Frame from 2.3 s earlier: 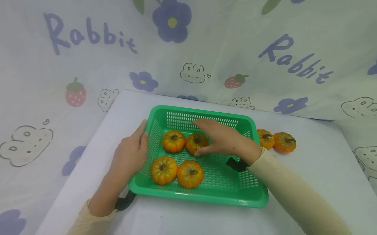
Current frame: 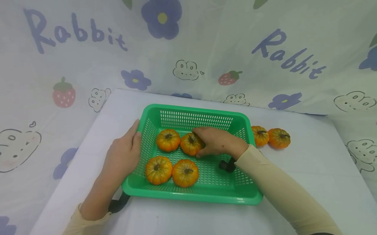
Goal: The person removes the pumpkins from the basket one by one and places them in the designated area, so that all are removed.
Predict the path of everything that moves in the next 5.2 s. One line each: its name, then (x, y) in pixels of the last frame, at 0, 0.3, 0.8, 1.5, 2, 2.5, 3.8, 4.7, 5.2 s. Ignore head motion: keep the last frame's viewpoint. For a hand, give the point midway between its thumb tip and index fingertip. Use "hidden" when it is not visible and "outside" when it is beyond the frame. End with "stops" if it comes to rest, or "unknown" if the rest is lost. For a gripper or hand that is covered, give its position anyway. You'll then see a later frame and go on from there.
small orange pumpkin: (191, 144) (190, 144) (190, 145) (190, 145) (190, 145) (190, 146) (213, 138) (247, 150) (269, 153)

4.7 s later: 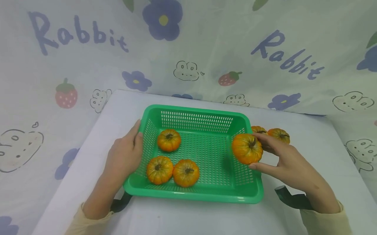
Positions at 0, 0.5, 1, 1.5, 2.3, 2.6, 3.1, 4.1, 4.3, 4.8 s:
small orange pumpkin: (247, 149) (269, 152) (272, 157) (266, 159) (263, 159) (264, 158) (264, 157) (264, 156) stops
right hand: (249, 151) (271, 155) (274, 159) (265, 162) (261, 162) (261, 161) (262, 159) (263, 158) (263, 158) (270, 158)

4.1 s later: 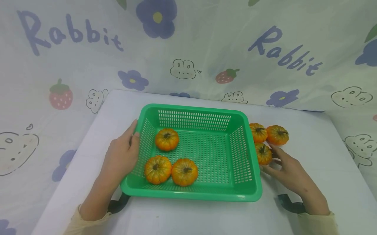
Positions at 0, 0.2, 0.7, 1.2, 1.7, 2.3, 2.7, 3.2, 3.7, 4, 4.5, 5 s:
right hand: (262, 156) (262, 156) (269, 156) (260, 154) (233, 154) (194, 153) (171, 150) (167, 138) stops

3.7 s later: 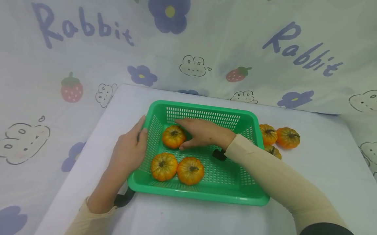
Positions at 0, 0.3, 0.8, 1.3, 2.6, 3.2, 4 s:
small orange pumpkin: (174, 137) (174, 137) (174, 137) (174, 137) (175, 133) (175, 129) (178, 132)

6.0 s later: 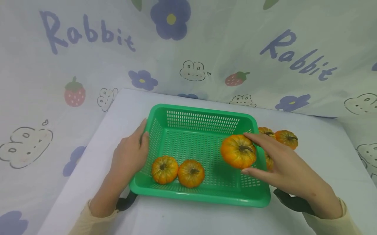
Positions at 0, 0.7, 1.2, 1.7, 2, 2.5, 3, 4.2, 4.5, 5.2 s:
small orange pumpkin: (239, 151) (261, 155) (273, 156) (289, 153) (292, 152) (297, 152) (297, 156) (292, 162) stops
right hand: (241, 153) (263, 158) (276, 161) (292, 157) (295, 155) (301, 154) (301, 157) (296, 163) stops

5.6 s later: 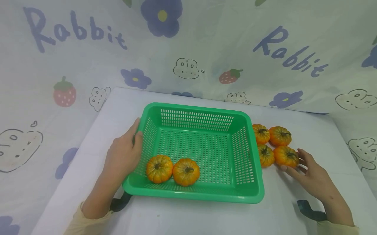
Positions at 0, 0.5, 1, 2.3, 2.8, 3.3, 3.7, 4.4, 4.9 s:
right hand: (291, 159) (293, 155) (285, 150) (186, 156) (181, 172) (184, 172) stops

